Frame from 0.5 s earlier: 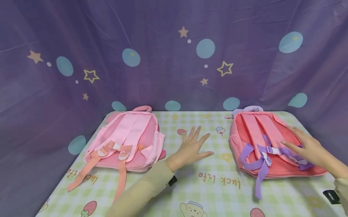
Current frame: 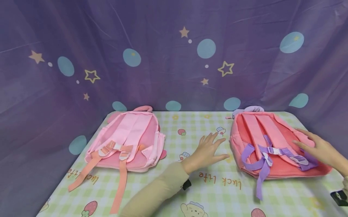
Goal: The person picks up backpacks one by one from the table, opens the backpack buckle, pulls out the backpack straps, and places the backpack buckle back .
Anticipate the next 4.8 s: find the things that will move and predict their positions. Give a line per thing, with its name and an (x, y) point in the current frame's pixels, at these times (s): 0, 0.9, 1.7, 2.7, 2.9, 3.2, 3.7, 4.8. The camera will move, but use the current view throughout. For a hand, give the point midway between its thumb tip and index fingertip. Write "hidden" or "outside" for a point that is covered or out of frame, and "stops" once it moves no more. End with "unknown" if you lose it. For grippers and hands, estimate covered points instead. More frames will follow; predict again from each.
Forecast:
coral pink backpack with purple straps: (272, 145) (272, 145) (269, 145) (242, 143) (237, 143) (230, 143) (218, 142) (204, 142)
left hand: (223, 147) (244, 158) (242, 160) (211, 155) (206, 155) (198, 155) (186, 154) (172, 154)
right hand: (292, 135) (302, 143) (297, 146) (265, 147) (260, 147) (253, 148) (242, 147) (227, 147)

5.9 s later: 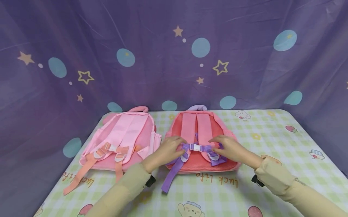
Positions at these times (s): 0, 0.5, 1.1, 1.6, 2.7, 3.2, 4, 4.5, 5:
left hand: (182, 147) (188, 148) (189, 148) (189, 148) (190, 145) (190, 145) (189, 145) (188, 145) (186, 144)
right hand: (206, 146) (199, 148) (196, 148) (195, 150) (194, 146) (195, 146) (198, 146) (202, 147) (202, 149)

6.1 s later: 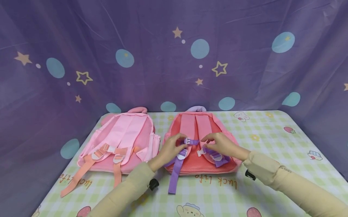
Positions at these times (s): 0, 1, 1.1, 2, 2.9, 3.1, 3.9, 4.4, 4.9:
right hand: (199, 144) (189, 142) stops

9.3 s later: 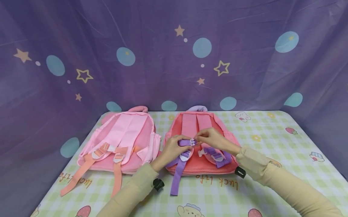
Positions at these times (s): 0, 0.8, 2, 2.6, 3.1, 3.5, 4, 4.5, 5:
left hand: (188, 143) (189, 144) (187, 144) (188, 147) (187, 149) (186, 152) (187, 157) (188, 161) (190, 164)
right hand: (190, 138) (191, 142) (192, 141) (192, 142) (193, 142) (194, 143) (194, 144) stops

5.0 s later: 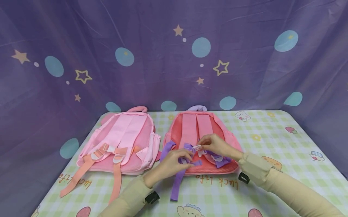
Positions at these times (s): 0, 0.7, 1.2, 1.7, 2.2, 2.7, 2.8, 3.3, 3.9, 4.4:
left hand: (190, 164) (187, 152) (189, 145) (190, 144) (191, 144) (192, 145) (192, 146) (193, 147) (192, 145) (196, 151)
right hand: (194, 147) (195, 148) (197, 146) (196, 146) (198, 148) (200, 149) (200, 149) (200, 150) (200, 154) (204, 153)

